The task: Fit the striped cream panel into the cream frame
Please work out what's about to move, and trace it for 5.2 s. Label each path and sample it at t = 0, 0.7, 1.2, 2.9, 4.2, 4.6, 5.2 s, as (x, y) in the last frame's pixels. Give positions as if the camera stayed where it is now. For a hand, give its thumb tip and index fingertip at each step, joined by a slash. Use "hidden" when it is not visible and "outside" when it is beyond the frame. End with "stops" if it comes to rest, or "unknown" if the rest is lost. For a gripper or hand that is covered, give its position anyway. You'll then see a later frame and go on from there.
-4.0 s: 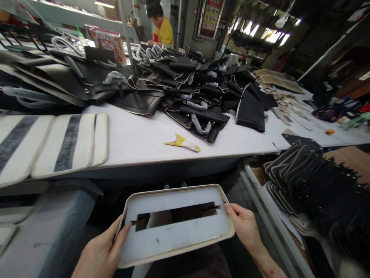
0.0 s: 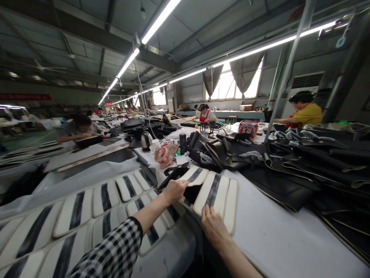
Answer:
cream panel with dark stripe: (191, 178) (177, 165) (216, 241) hidden hidden hidden hidden
left hand: (184, 185)/(186, 185) (159, 185)/(167, 173) outside unknown
right hand: (209, 218)/(202, 207) (215, 190)/(205, 190) (222, 260)/(222, 260) unknown

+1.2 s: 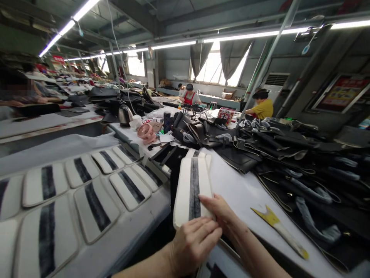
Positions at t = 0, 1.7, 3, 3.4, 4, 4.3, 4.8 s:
cream-rimmed bag frame: (223, 265) hidden hidden outside outside outside outside
cream panel with dark stripe: (194, 192) hidden outside outside outside outside outside

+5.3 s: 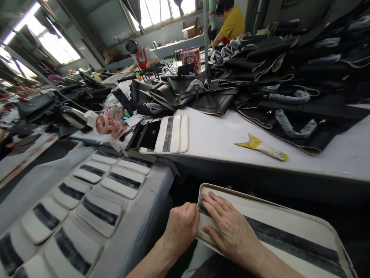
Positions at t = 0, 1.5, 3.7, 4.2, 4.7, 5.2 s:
cream-rimmed bag frame: (271, 236) (275, 239) hidden hidden hidden (248, 230)
cream panel with dark stripe: (271, 236) (275, 237) (265, 233) (264, 232) (257, 229) (251, 228)
left hand: (196, 209)/(197, 218) (208, 208)/(196, 201) outside outside/(356, 276) outside/(347, 265) outside/(348, 272)

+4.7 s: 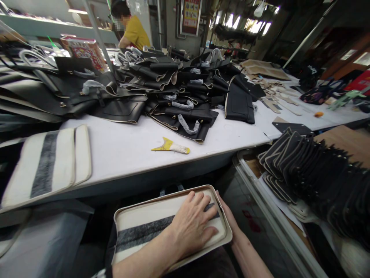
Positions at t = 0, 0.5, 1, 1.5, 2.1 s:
left hand: (220, 231)/(216, 212) (219, 234)/(216, 216) (219, 233)/(217, 216) (218, 232)/(217, 214) (208, 219)/(219, 201)

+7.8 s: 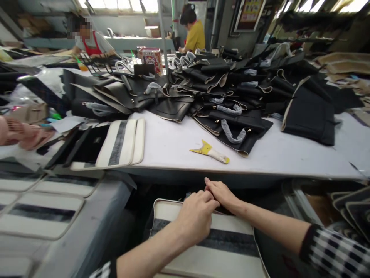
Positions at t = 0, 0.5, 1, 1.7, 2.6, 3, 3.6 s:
cream-rimmed bag frame: (205, 236) (200, 240) (196, 240) (188, 237) (176, 236) (182, 232) (183, 234)
cream panel with dark stripe: (205, 238) (201, 240) (197, 239) (189, 236) (180, 234) (177, 233) (181, 237)
left hand: (209, 212)/(218, 209) (185, 207)/(189, 204) (182, 208)/(182, 207) (169, 205)/(174, 201) unknown
right hand: (205, 179)/(206, 195) (196, 188)/(204, 200) (189, 189)/(199, 201) (178, 189)/(187, 201) (164, 194)/(172, 205) (160, 197)/(168, 209) (158, 203)/(157, 200)

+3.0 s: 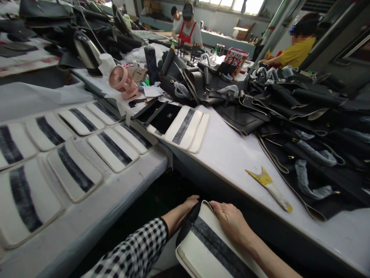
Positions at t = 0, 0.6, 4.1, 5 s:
cream-rimmed bag frame: (214, 247) (222, 254) (236, 275) outside
cream panel with dark stripe: (219, 249) (225, 257) outside outside
left hand: (203, 200)/(202, 199) (211, 200)/(203, 204) outside outside
right hand: (212, 202)/(210, 216) (211, 206)/(203, 200) outside outside

